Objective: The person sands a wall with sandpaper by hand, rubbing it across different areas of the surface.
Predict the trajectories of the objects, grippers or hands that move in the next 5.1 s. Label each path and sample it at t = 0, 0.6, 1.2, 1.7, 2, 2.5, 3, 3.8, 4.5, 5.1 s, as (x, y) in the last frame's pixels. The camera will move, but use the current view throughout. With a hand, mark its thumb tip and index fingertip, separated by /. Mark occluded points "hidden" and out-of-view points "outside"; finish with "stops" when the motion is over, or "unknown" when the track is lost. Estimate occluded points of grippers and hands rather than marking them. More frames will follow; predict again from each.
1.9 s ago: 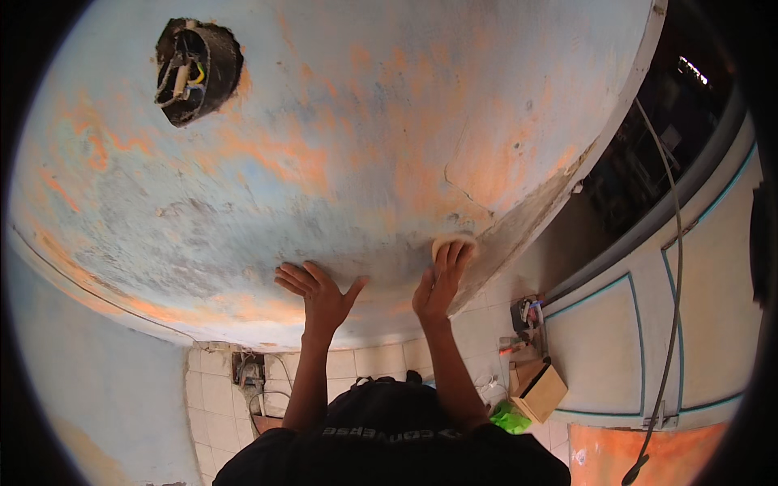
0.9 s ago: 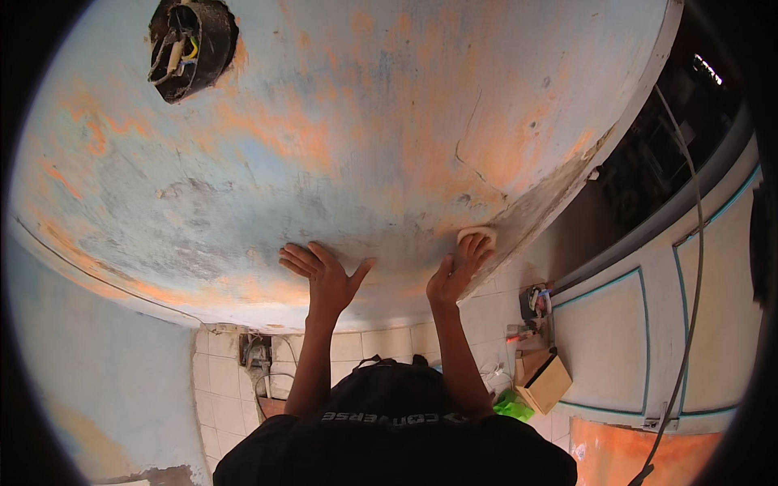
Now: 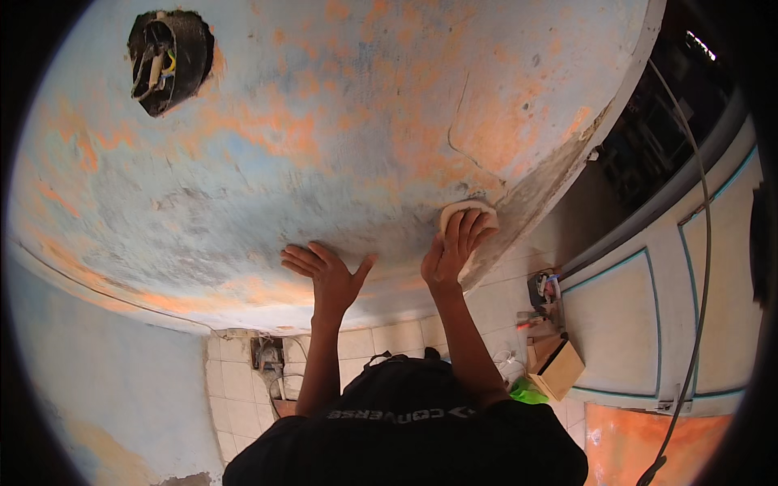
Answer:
round beige sandpaper disc: (468, 217) (460, 251) (452, 251) (454, 256) (467, 258) (426, 264) (411, 252) (444, 245) (446, 220) (356, 257)
right hand: (440, 240)/(456, 214) (443, 258)/(457, 235) (433, 261)/(446, 237) (438, 269)/(448, 246) (445, 272)/(460, 243) (416, 280)/(417, 255) (396, 273)/(407, 243) (404, 272)/(436, 239) (387, 260)/(425, 220) (343, 288)/(353, 247)

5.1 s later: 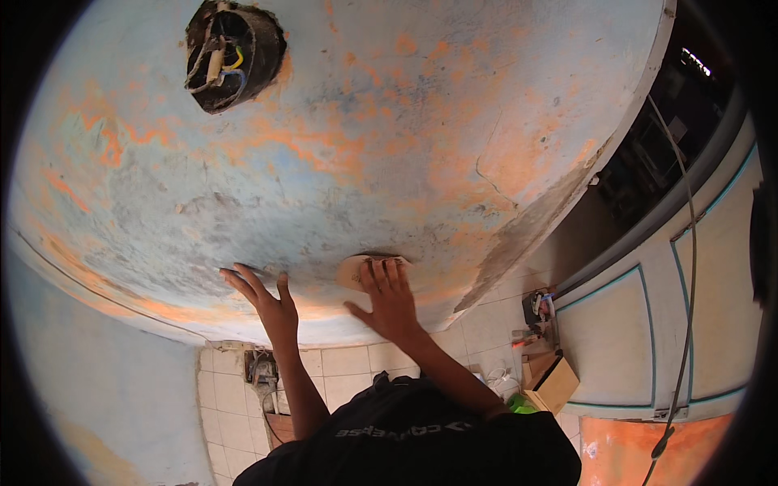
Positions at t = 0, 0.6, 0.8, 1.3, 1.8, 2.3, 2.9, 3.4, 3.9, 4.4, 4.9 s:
round beige sandpaper disc: (371, 271) (402, 269) (453, 258) (472, 256) (450, 259) (346, 278) (263, 287) (229, 289) (233, 286) (258, 280) (231, 286)
right hand: (356, 301)/(368, 262) (377, 294)/(406, 260) (389, 283)/(431, 256) (405, 277)/(452, 255) (406, 284)/(440, 259) (351, 312)/(349, 279) (433, 257)/(470, 223) (423, 252)/(475, 221) (420, 251)/(471, 222) (425, 254)/(469, 220) (376, 263)/(423, 221)

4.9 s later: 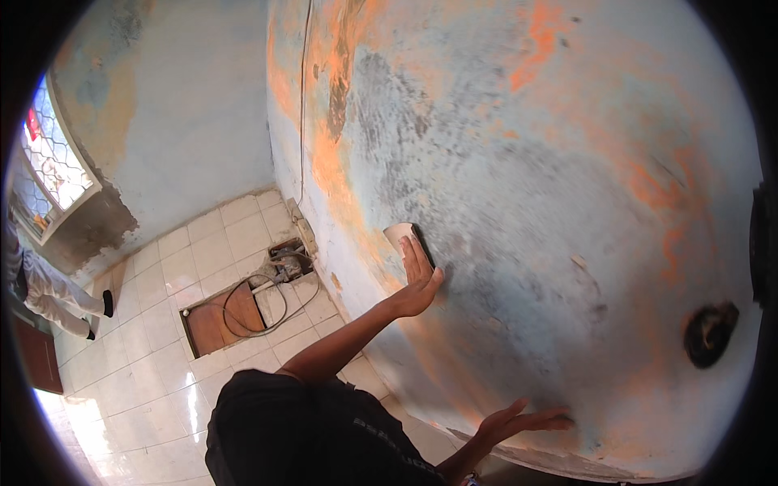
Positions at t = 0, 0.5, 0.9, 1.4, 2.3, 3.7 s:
round beige sandpaper disc: (406, 242) (392, 223) (380, 206) (367, 183) (357, 152) (395, 213)
left hand: (425, 257)/(407, 231) (414, 255)/(399, 218) (410, 249)/(390, 209) (405, 234)/(381, 191) (379, 179)/(369, 157) (401, 238)/(392, 206)
right hand: (527, 397)/(567, 408) (535, 376)/(563, 400) (543, 386)/(546, 394) (549, 383)/(560, 394) (550, 380)/(566, 401) (535, 377)/(573, 409)

